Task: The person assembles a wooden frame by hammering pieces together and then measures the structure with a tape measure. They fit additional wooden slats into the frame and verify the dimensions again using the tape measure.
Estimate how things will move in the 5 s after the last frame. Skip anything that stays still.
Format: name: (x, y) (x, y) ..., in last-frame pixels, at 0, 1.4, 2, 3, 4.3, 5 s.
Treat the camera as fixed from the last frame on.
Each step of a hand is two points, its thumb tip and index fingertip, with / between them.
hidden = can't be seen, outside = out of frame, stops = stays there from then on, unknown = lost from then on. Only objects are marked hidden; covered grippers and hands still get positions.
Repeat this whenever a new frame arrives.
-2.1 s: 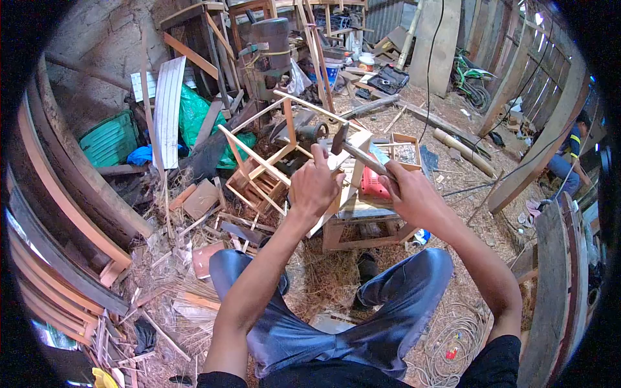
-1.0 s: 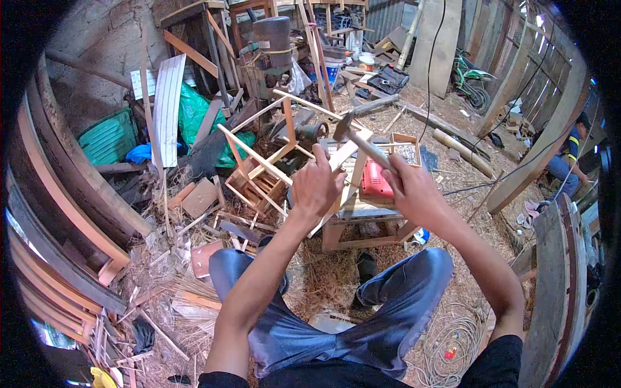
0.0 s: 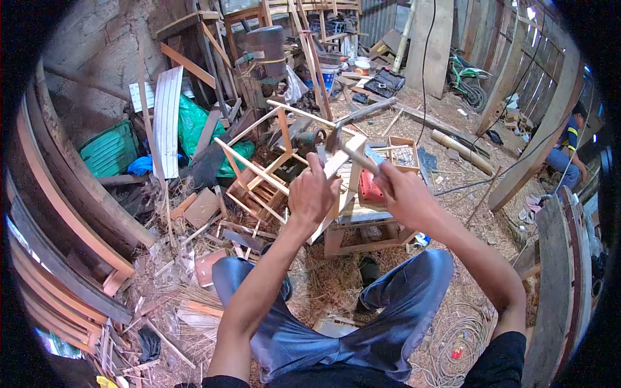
wooden box frame: (289, 170) (277, 134) (312, 109) (305, 155) (297, 119) (285, 123)
hammer with wooden handle: (359, 159) (365, 165) (318, 107) (408, 124) (355, 214) (355, 214)
left hand: (339, 178)/(317, 164) (221, 126)/(221, 129) (244, 152)/(234, 142) (295, 143)/(293, 135) (275, 142)/(278, 129) (309, 151)/(310, 157)
right hand: (382, 181)/(385, 174) (349, 162)/(343, 155) (315, 145)/(314, 122) (397, 133)/(398, 128) (302, 140)/(294, 125) (332, 151)/(323, 134)

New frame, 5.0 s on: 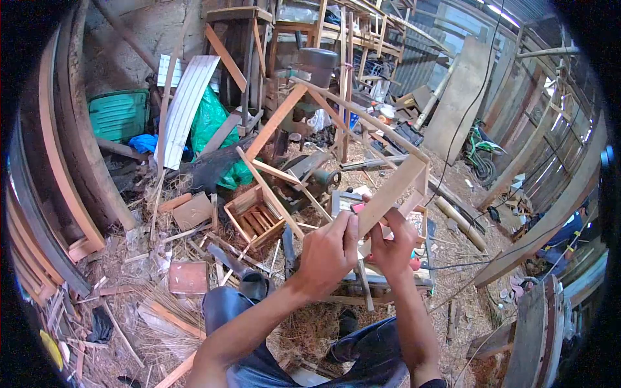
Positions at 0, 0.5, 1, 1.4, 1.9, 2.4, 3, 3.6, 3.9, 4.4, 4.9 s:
wooden box frame: (335, 175) (343, 179) (334, 180) (352, 172) (346, 178) (345, 188) (360, 207) (343, 173) (345, 173) (351, 180) (337, 182)
left hand: (356, 218)/(352, 222) (356, 219)/(354, 224) (344, 209)/(339, 216) (349, 214)/(340, 216) (347, 219)/(335, 222) (344, 215)/(335, 219) (355, 228)/(351, 207) (267, 166)/(287, 172) (267, 160)/(286, 172) (282, 162)/(302, 166) (324, 178)/(333, 172)
right hand: (373, 219)/(371, 201) (377, 222)/(377, 217) (360, 226)/(359, 212) (364, 237)/(357, 210) (360, 241)/(355, 218) (361, 235)/(353, 211) (362, 229)/(354, 212) (430, 202)/(412, 191) (395, 212)/(398, 188) (401, 212)/(397, 201) (389, 216)/(400, 188)

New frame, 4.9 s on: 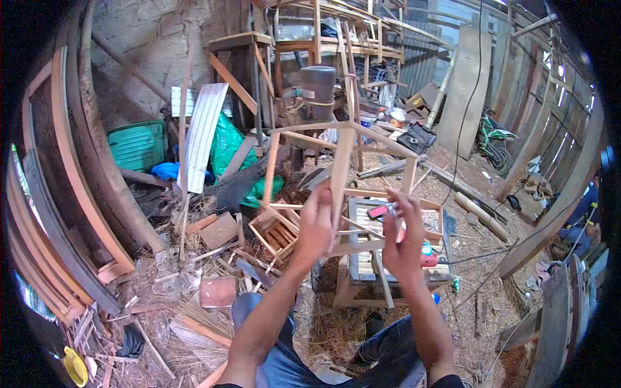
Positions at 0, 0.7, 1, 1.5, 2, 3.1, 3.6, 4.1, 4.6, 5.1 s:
wooden box frame: (340, 189) (351, 207) (329, 216) (327, 220) (329, 218) (329, 219) (330, 217) (341, 207) (360, 211) (359, 212)
left hand: (327, 187)/(336, 181) (352, 206)/(353, 197) (367, 216)/(361, 205) (370, 217)/(371, 217) (377, 219)/(377, 213) (376, 219)/(381, 221) (378, 219)/(380, 220) (364, 203)/(369, 206) (369, 207)/(369, 213) (379, 217)/(376, 220)
right hand: (387, 213)/(393, 187) (370, 216)/(366, 203) (378, 227)/(378, 208) (376, 228)/(381, 211) (379, 227)/(382, 213) (383, 230)/(389, 215) (383, 229)/(388, 215) (389, 226)/(395, 202) (382, 226)/(383, 194) (382, 230)/(389, 199)

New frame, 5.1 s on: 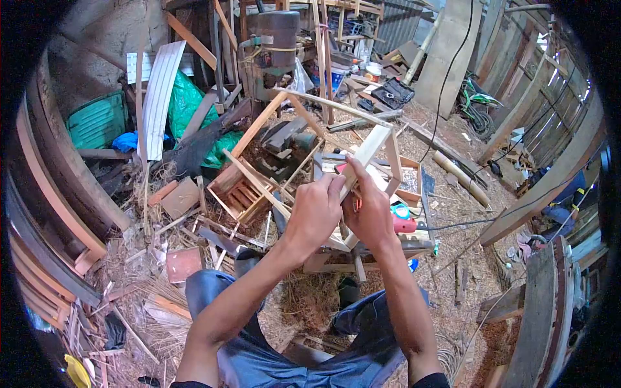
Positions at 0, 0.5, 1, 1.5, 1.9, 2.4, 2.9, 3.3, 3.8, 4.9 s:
wooden box frame: (315, 170) (315, 167) (317, 170) (275, 151) (309, 154) (305, 160) (300, 165) (311, 166) (306, 165) (261, 125)
left hand: (342, 177)/(339, 179) (347, 178)/(329, 174) (310, 185)/(301, 167) (293, 143)/(296, 125) (334, 175)/(338, 149) (352, 177)/(340, 161) (337, 183)/(338, 167) (325, 185)/(329, 169) (326, 183)/(331, 171) (314, 66)/(306, 96)
right hand: (347, 193)/(355, 153) (352, 198)/(369, 152) (342, 166)/(335, 149) (324, 151)/(322, 110) (369, 154)/(351, 146) (366, 164)/(350, 165) (370, 165)/(356, 164) (339, 195)/(344, 176) (344, 189)/(350, 168) (401, 176)/(394, 164)

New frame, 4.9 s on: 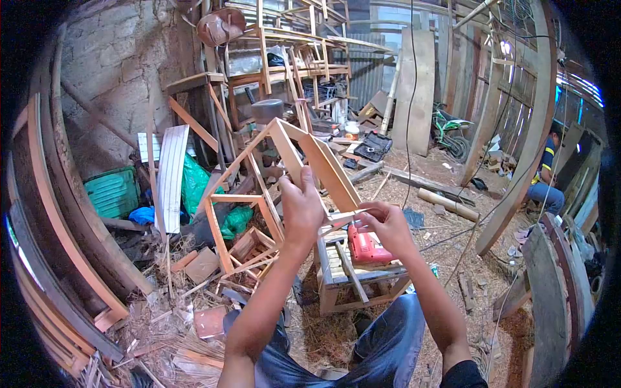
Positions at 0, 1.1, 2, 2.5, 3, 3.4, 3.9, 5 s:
wooden box frame: (281, 199) (315, 203) (338, 208) (334, 213) (337, 214) (338, 215) (338, 202) (326, 180)
left hand: (304, 166)/(303, 180) (323, 256)/(314, 246) (352, 231)/(346, 222) (352, 233)/(346, 224) (352, 233)/(344, 228) (355, 230)/(349, 224) (308, 190)/(306, 191) (270, 183)/(277, 178)
right hand: (363, 212)/(358, 207) (357, 195)/(351, 197) (365, 222)/(357, 226) (365, 224)/(358, 224) (362, 220)/(356, 227) (366, 225)/(362, 228) (376, 231)/(371, 235) (373, 190)/(376, 174)

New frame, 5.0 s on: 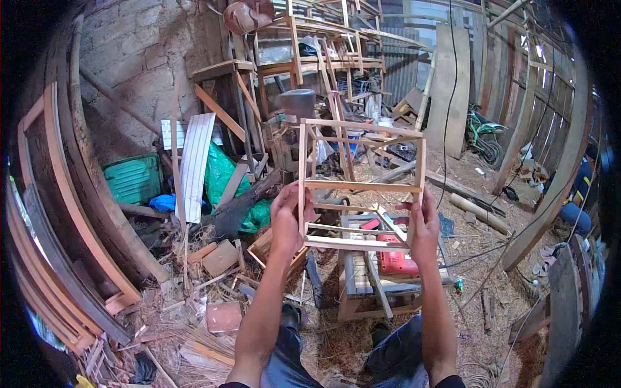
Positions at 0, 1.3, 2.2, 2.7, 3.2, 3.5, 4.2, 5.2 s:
wooden box frame: (361, 185) (360, 193) (364, 202) (368, 201) (366, 202) (365, 199) (369, 201) (338, 210)
left hand: (295, 184)/(304, 179) (294, 188)/(302, 188) (308, 194)/(308, 192) (309, 198)/(310, 195) (307, 197)/(307, 197) (305, 198)/(306, 194) (312, 196)/(312, 191) (332, 209)/(327, 191)
right hand: (415, 200)/(418, 181) (429, 199)/(424, 184) (409, 214)/(416, 199) (411, 211)/(420, 204) (410, 213)/(416, 210) (409, 215)/(416, 205) (431, 196)/(414, 200) (335, 207)/(326, 180)

